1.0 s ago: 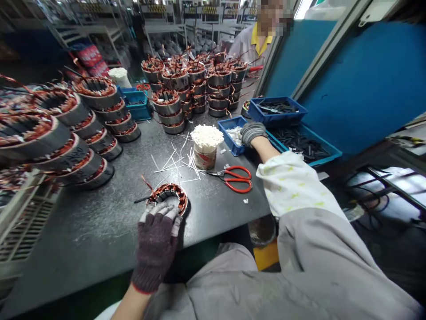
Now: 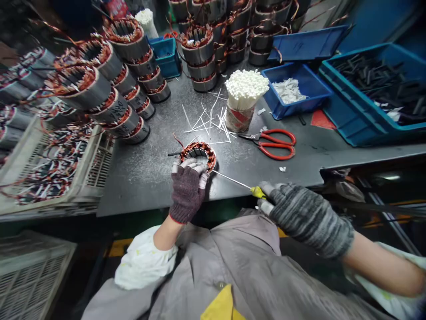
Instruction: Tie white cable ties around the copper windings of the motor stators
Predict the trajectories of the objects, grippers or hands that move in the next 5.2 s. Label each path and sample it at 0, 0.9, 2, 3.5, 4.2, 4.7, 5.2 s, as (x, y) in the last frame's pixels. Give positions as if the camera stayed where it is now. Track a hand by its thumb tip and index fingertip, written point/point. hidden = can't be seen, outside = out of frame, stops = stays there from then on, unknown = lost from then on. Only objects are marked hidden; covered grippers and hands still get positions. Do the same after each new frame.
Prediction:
copper-wound motor stator: (198, 160) (188, 158) (191, 157) (192, 162) stops
yellow and black handled screwdriver: (256, 191) (308, 132) (302, 88) stops
left hand: (205, 174)/(205, 168) (196, 173)/(197, 170) (191, 172)/(194, 168) (199, 176)/(200, 170) (200, 177)/(202, 169) (199, 176)/(200, 163) (199, 167)/(193, 156)
right hand: (265, 201)/(260, 197) (300, 141)/(296, 140) (389, 51)/(387, 56) (218, 194)/(211, 199) (227, 199)/(221, 203) (213, 199)/(205, 201) (206, 198)/(199, 197)

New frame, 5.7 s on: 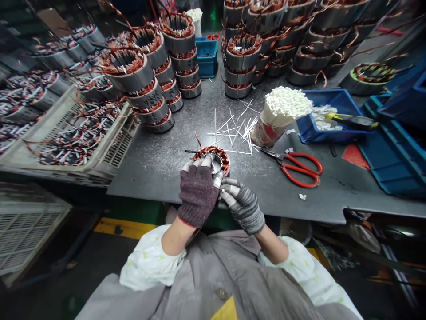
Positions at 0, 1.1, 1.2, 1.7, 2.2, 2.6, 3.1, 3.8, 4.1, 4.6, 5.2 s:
copper-wound motor stator: (212, 164) (211, 164) (211, 164) (210, 165) (211, 164) (210, 165) (210, 165) (219, 168) (217, 164) stops
red-handled scissors: (294, 166) (294, 166) (294, 166) (294, 166) (294, 166) (294, 166) (294, 166) (291, 166) (300, 175) (246, 180) (259, 175)
white cable tie: (221, 180) (222, 178) (222, 178) (223, 179) (223, 179) (228, 177) (220, 178) (223, 167) (218, 162) (211, 161) (212, 164)
left hand: (218, 173)/(213, 158) (218, 179)/(222, 172) (218, 180)/(222, 173) (218, 181)/(223, 172) (219, 181)/(224, 174) (221, 179)/(223, 173) (215, 181)/(218, 177) (221, 180)/(219, 181) (214, 177)/(215, 174) (209, 174)/(209, 172) (204, 173)/(207, 169)
right hand: (224, 194)/(218, 191) (227, 179)/(229, 182) (226, 179)/(227, 182) (227, 178)/(228, 181) (227, 178)/(225, 178) unknown

